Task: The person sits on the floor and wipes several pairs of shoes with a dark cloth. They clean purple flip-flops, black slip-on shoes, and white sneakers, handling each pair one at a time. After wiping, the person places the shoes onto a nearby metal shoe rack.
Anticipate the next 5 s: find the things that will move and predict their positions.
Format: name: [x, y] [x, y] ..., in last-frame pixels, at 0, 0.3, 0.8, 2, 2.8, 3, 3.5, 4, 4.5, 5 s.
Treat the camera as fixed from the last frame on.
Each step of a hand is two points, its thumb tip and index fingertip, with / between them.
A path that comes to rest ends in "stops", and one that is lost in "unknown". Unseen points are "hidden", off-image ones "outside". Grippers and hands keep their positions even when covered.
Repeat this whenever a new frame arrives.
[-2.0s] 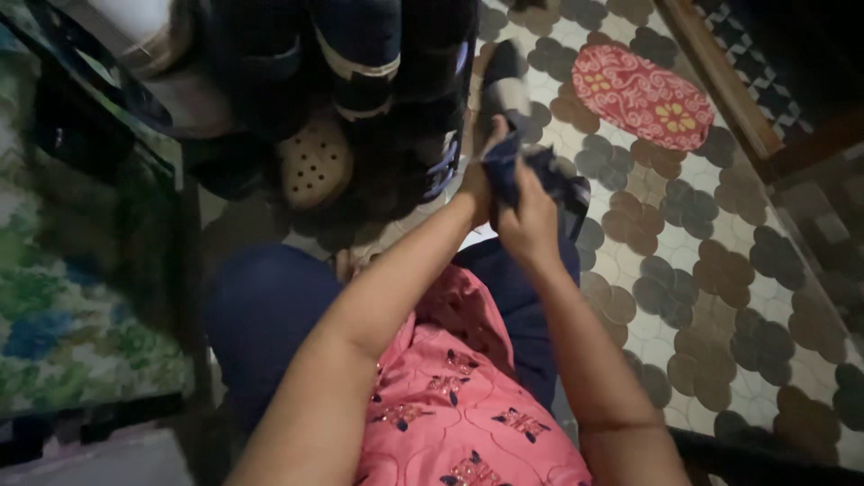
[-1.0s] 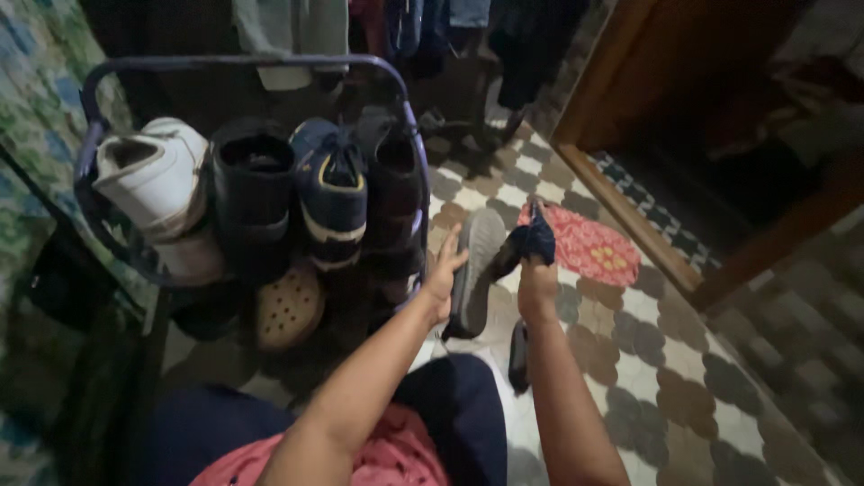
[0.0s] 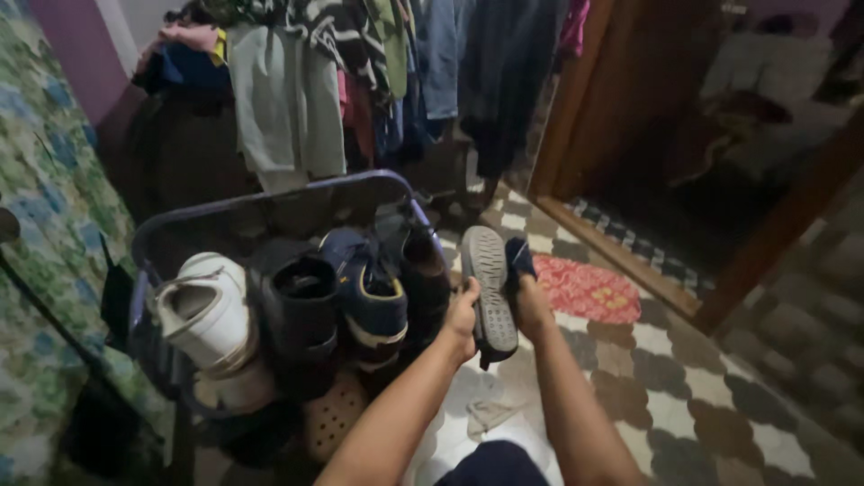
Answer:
dark navy cloth: [520, 261] [519, 293] [497, 272] [531, 391] outside outside outside [469, 476] [552, 455] outside
dark sandal with grey strap: [490, 290] [484, 265] [488, 330] [504, 342] outside outside [367, 485] hidden hidden hidden
left hand: [472, 277]/[485, 276] [471, 253]/[477, 248] [472, 283]/[487, 282] [512, 352]/[508, 321] outside outside outside/[384, 459] [390, 463]/[372, 446] [386, 452]/[374, 454] [399, 460]/[392, 478]
right hand: [518, 274]/[501, 277] [513, 321]/[509, 308] [502, 282]/[491, 251] [544, 373]/[531, 358] outside outside [441, 478]/[441, 483] [463, 452]/[462, 456] [547, 419]/[545, 429] [573, 461]/[580, 433]

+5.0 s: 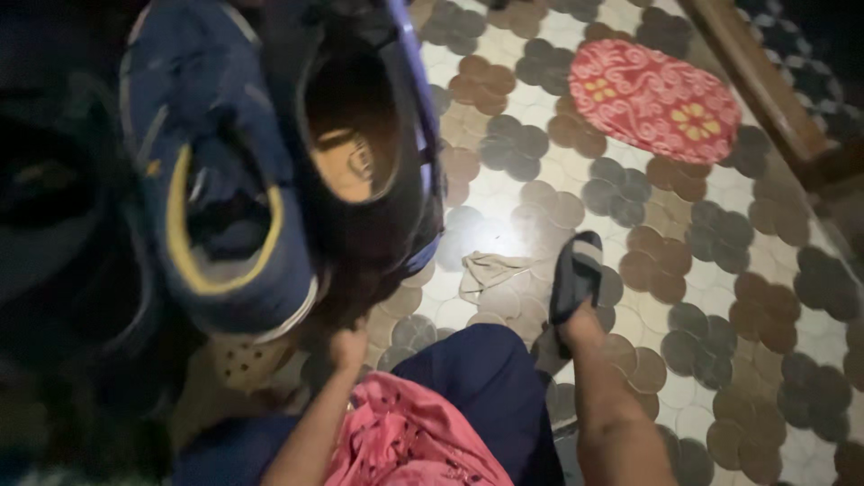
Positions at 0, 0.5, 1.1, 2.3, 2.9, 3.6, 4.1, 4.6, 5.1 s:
dark navy cloth: [551, 348] [520, 374] hidden [378, 329] [344, 356] [220, 448] [411, 441] [383, 397] [304, 402]
dark sandal with grey strap: [576, 279] [507, 308] [336, 345] hidden hidden hidden hidden hidden hidden
black slip-on shoe: [354, 128] [354, 128] [354, 128] [354, 128] [354, 128] [338, 79] [571, 272] [562, 302] [574, 353]
black slip-on shoe: hidden hidden hidden hidden hidden [309, 240] [309, 240] [309, 240] [283, 167]
left hand: [366, 299]/[358, 311] [347, 319]/[352, 317] [330, 333]/[340, 330] [373, 296]/[381, 285] [354, 422]/[299, 333] [259, 344]/[87, 233] [434, 401]/[422, 331] [382, 360]/[378, 316] [255, 346]/[185, 282]
right hand: [560, 320]/[579, 294] [511, 362]/[511, 333] [354, 411]/[331, 381] [382, 338]/[368, 309] [376, 325]/[366, 295] [410, 272]/[447, 204] [551, 332]/[564, 303] [534, 347]/[543, 335] [341, 268]/[313, 200]

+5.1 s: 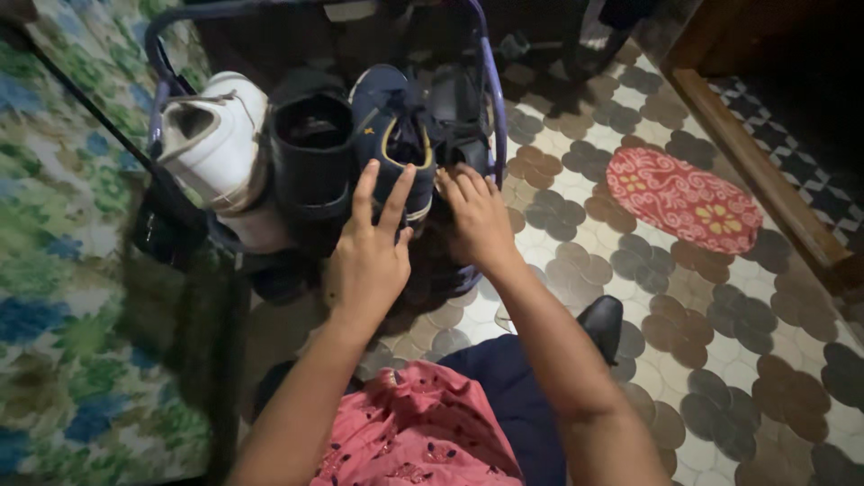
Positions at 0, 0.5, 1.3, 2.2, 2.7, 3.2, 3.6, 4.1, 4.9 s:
dark navy cloth: [433, 261] [392, 227] [498, 280] [355, 284] [415, 272] [462, 280] [470, 265] [464, 262] [377, 271]
black slip-on shoe: [459, 128] [537, 262] [626, 357] [638, 352] stops
navy sneaker with yellow trim: [391, 135] [391, 135] [391, 135] [397, 129] [527, 98] [582, 214] [559, 263] [549, 273] [549, 281]
left hand: [407, 234]/[407, 170] [433, 224]/[432, 182] [513, 281]/[517, 265] [357, 277]/[361, 266] [424, 260]/[427, 242] [475, 258]/[483, 247] [481, 254]/[488, 237] [474, 254]/[481, 238] [393, 264]/[360, 236]
right hand: [441, 225]/[441, 173] [543, 352]/[571, 314] [604, 392]/[620, 375] [401, 208]/[410, 141] [525, 222]/[569, 177] [561, 272]/[590, 246] [549, 310]/[564, 292] [544, 317]/[546, 310] [399, 232]/[406, 196]

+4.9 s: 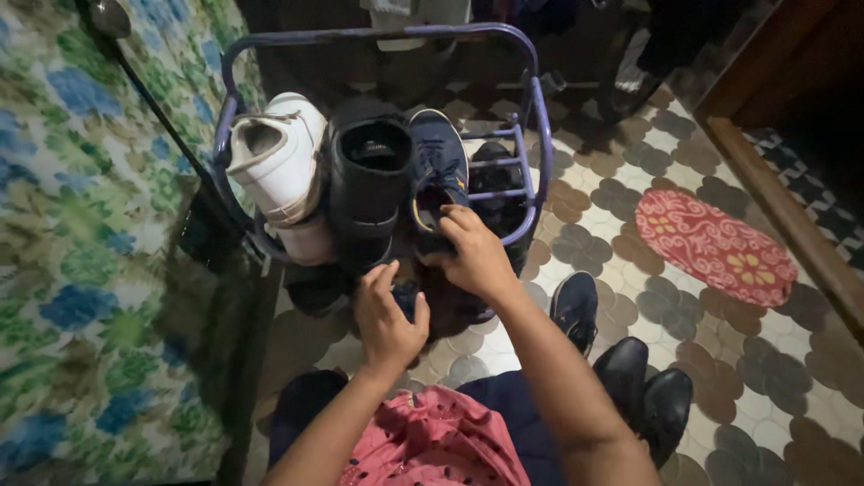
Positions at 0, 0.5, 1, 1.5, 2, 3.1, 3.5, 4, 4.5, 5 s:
dark navy cloth: [405, 297] [457, 306] [498, 324] [498, 315] [487, 316] [390, 305] [472, 314] [483, 307] [495, 299] [484, 313]
navy sneaker with yellow trim: [437, 178] [570, 132] [641, 290] [617, 311] [625, 299] [620, 305] stops
black strap shoe: [369, 162] [369, 162] [369, 162] [369, 162] [369, 162] [462, 181] [646, 209] [554, 285] [542, 296] [542, 296]
left hand: [421, 292]/[393, 262] [470, 306]/[456, 273] [506, 323]/[503, 290] [503, 319]/[503, 289] [494, 318]/[492, 287] [409, 294]/[386, 275] [483, 309]/[473, 286] [491, 302]/[487, 280] [487, 296]/[491, 276] [463, 276]/[458, 258]
right hand: [430, 260]/[440, 225] [554, 265]/[583, 255] [617, 325]/[642, 306] [609, 350]/[621, 334] [583, 318]/[600, 304] [485, 233]/[507, 201] [630, 272]/[663, 261] [557, 320]/[555, 304] [520, 305]/[520, 297] [492, 313]/[489, 293]

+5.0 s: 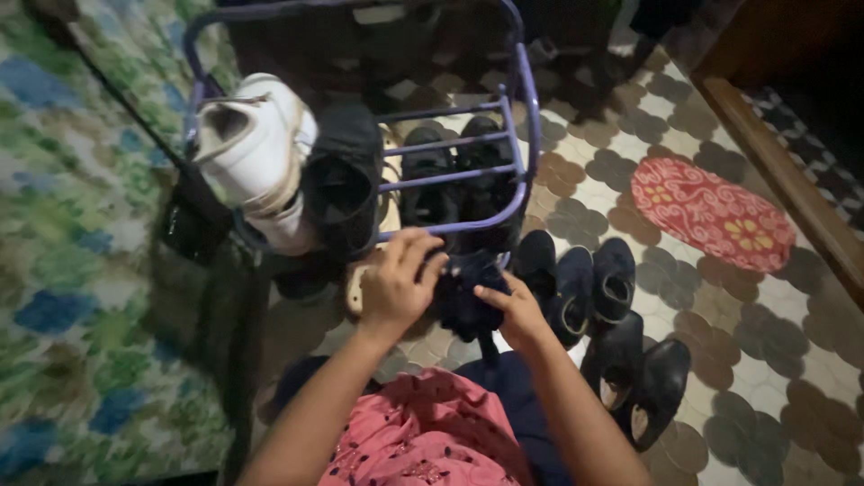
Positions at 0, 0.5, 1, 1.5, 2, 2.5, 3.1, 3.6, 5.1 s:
dark navy cloth: [466, 294] [308, 265] [325, 264] [507, 295] [502, 284] [568, 299] [380, 303] [394, 267] hidden
black strap shoe: [342, 182] [339, 172] [445, 180] [646, 250] [621, 324] [620, 352] stops
white velcro sneaker: [254, 142] [254, 142] [254, 142] [254, 142] [254, 142] [254, 142] [254, 142] [265, 136] [671, 264]
white velcro sneaker: [286, 223] [286, 223] [286, 223] [286, 223] [286, 223] [286, 223] [286, 223] [286, 223] [470, 167]
left hand: [440, 257]/[434, 239] [324, 244]/[288, 222] [349, 243]/[307, 223] [516, 302]/[521, 269] [508, 297]/[513, 266] [434, 253]/[495, 248] [324, 252]/[329, 226] [289, 167]/[238, 141] [446, 288]/[437, 279]
right hand: [475, 294]/[473, 273] [353, 255]/[342, 197] [451, 259]/[474, 229] [608, 306]/[636, 297] [577, 347]/[595, 342] [553, 309]/[571, 289] [418, 341]/[394, 326] [371, 272]/[376, 248] [652, 325]/[669, 314]

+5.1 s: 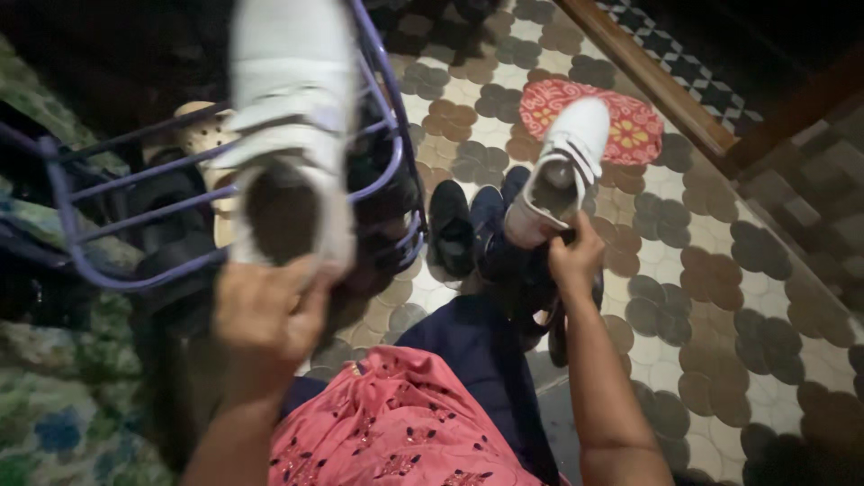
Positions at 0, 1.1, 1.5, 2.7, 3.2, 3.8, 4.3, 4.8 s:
dark navy cloth: hidden [502, 259] [447, 289] [444, 241] [420, 225] [403, 346] [379, 382] [297, 318]
white velcro sneaker: [560, 173] [545, 221] stops
white velcro sneaker: [293, 135] [462, 232] [408, 256] [373, 292] [372, 306] [314, 232] [336, 231] [321, 314]
left hand: [326, 270]/[309, 264] [413, 307]/[422, 288] [371, 282]/[386, 273] [379, 319]/[381, 312] [365, 319]/[374, 301] [278, 280]/[297, 251] [312, 268]/[322, 240] [391, 322]/[380, 279]
right hand: [556, 234]/[568, 220] [508, 217]/[509, 207] [448, 243]/[458, 226] [469, 216]/[466, 213] [428, 207]/[421, 200] [423, 326]/[392, 299] [424, 351]/[392, 325] [330, 317]/[278, 315]

